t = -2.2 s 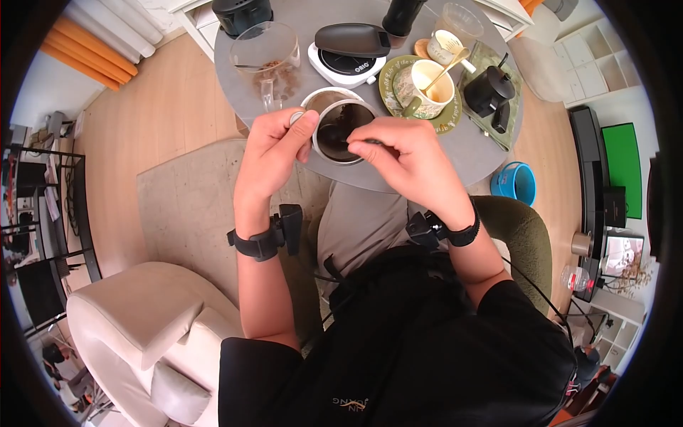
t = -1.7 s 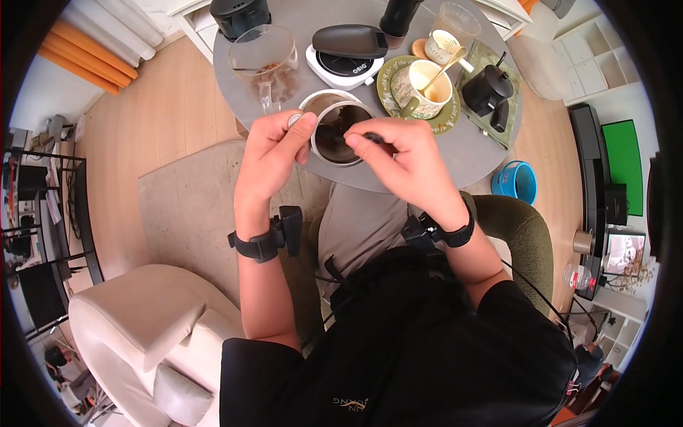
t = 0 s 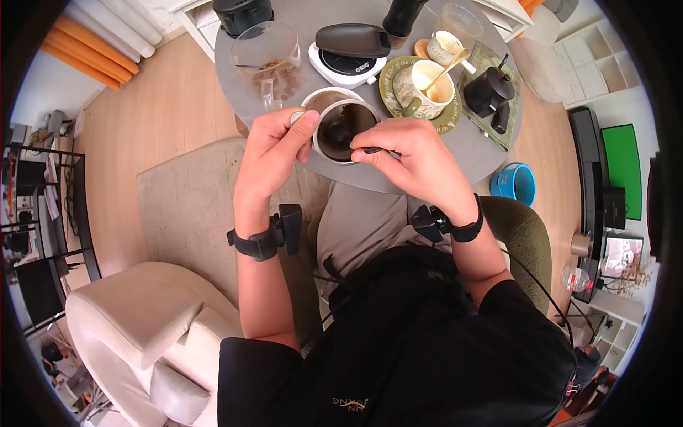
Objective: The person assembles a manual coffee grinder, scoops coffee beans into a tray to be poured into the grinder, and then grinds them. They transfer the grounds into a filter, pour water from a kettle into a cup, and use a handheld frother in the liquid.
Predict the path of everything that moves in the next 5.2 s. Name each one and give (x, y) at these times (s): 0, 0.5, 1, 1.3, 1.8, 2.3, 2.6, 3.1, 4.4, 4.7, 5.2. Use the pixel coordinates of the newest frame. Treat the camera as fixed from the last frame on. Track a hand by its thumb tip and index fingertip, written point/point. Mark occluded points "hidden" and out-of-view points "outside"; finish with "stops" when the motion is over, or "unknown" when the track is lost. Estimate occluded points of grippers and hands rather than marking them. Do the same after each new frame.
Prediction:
black spoon: (355, 146) (352, 141) (357, 135) (358, 136) (350, 138) (341, 141) (340, 131) (338, 140) (355, 133) (359, 129) (359, 126)

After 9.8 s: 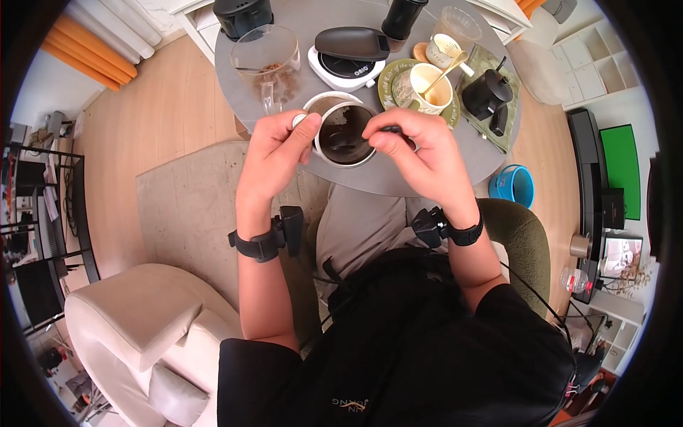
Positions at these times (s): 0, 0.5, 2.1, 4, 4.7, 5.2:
black spoon: (364, 137) (364, 142) (359, 146) (357, 134) (356, 146) (350, 143)
right hand: (367, 140)/(364, 131) (369, 144)/(367, 137) (365, 164)/(362, 149) (363, 153)/(368, 140) (362, 159)/(369, 151) (359, 151)/(357, 147)

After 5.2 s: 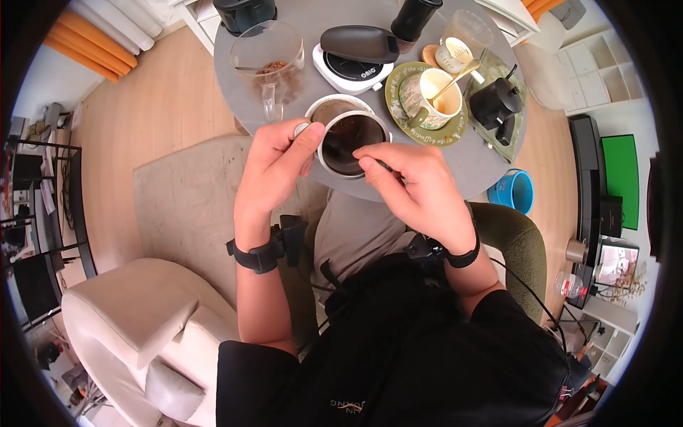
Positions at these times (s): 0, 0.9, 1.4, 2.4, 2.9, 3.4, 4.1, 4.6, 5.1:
black spoon: (356, 157) (352, 146) (354, 154) (360, 158) (366, 131) (359, 139) (355, 142) (360, 137) (354, 149)
right hand: (366, 165)/(363, 161) (361, 152)/(358, 152) (358, 167)/(359, 160) (366, 182)/(368, 167) (380, 145)/(372, 133) (370, 152)/(364, 140) (370, 160)/(358, 143) (373, 163)/(364, 147) (366, 181)/(360, 159)

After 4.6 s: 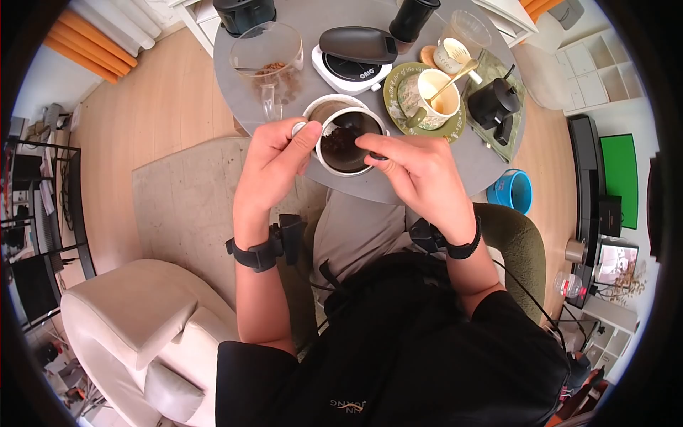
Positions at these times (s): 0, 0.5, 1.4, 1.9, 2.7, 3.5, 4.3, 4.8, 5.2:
metal filter with white rim and handle: (350, 141) (351, 139) (339, 120) (342, 120) (342, 120) (352, 116) stops
black gooseneck kettle: (494, 102) (494, 102) (494, 102) (494, 102) (499, 102) (532, 115) (521, 95) (528, 101) (526, 100)
long gold spoon: (451, 81) (451, 81) (451, 81) (451, 81) (451, 81) (451, 81) (451, 81) (439, 82) (430, 83)
left hand: (317, 122)/(303, 158) (318, 121)/(307, 156) (304, 105)/(301, 137) (302, 104)/(298, 135) (299, 102)/(299, 108) (285, 109)/(281, 81) (410, 156)/(404, 114) (484, 86)/(494, 63) (429, 45)/(430, 40)
right hand: (371, 162)/(363, 147) (365, 181)/(359, 159) (394, 190)/(396, 140) (437, 173)/(441, 141) (499, 116)/(491, 114) (554, 134)/(554, 156) (546, 105)/(554, 125) stops

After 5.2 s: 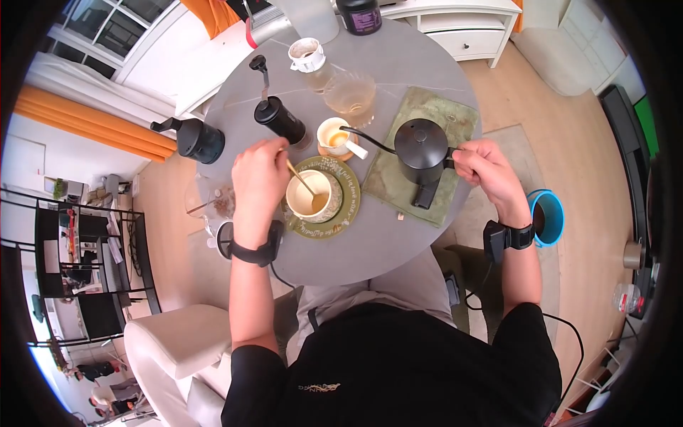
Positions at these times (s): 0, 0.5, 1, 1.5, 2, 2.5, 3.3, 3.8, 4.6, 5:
black gooseneck kettle: (422, 151) (444, 152) (464, 145) (460, 138) (419, 117) (400, 105) (390, 107) (391, 107) (389, 105) (398, 112)
clear cone dripper: (350, 95) (350, 95) (348, 96) (337, 116) (327, 125) stops
left hand: (284, 154)/(286, 146) (347, 100)/(335, 66) (362, 106)/(339, 59) (346, 148)/(322, 93) (336, 163)/(302, 101) (306, 228)/(275, 188) (307, 222)/(282, 191) (306, 219)/(286, 189) stops
right hand: (454, 151)/(478, 171) (473, 149)/(498, 168) (492, 143)/(514, 163) (495, 135)/(513, 157) (449, 101)/(480, 121) (425, 85)/(463, 100) (413, 86)/(453, 98) (413, 86)/(454, 98) (411, 85)/(457, 88) (428, 94)/(467, 103)

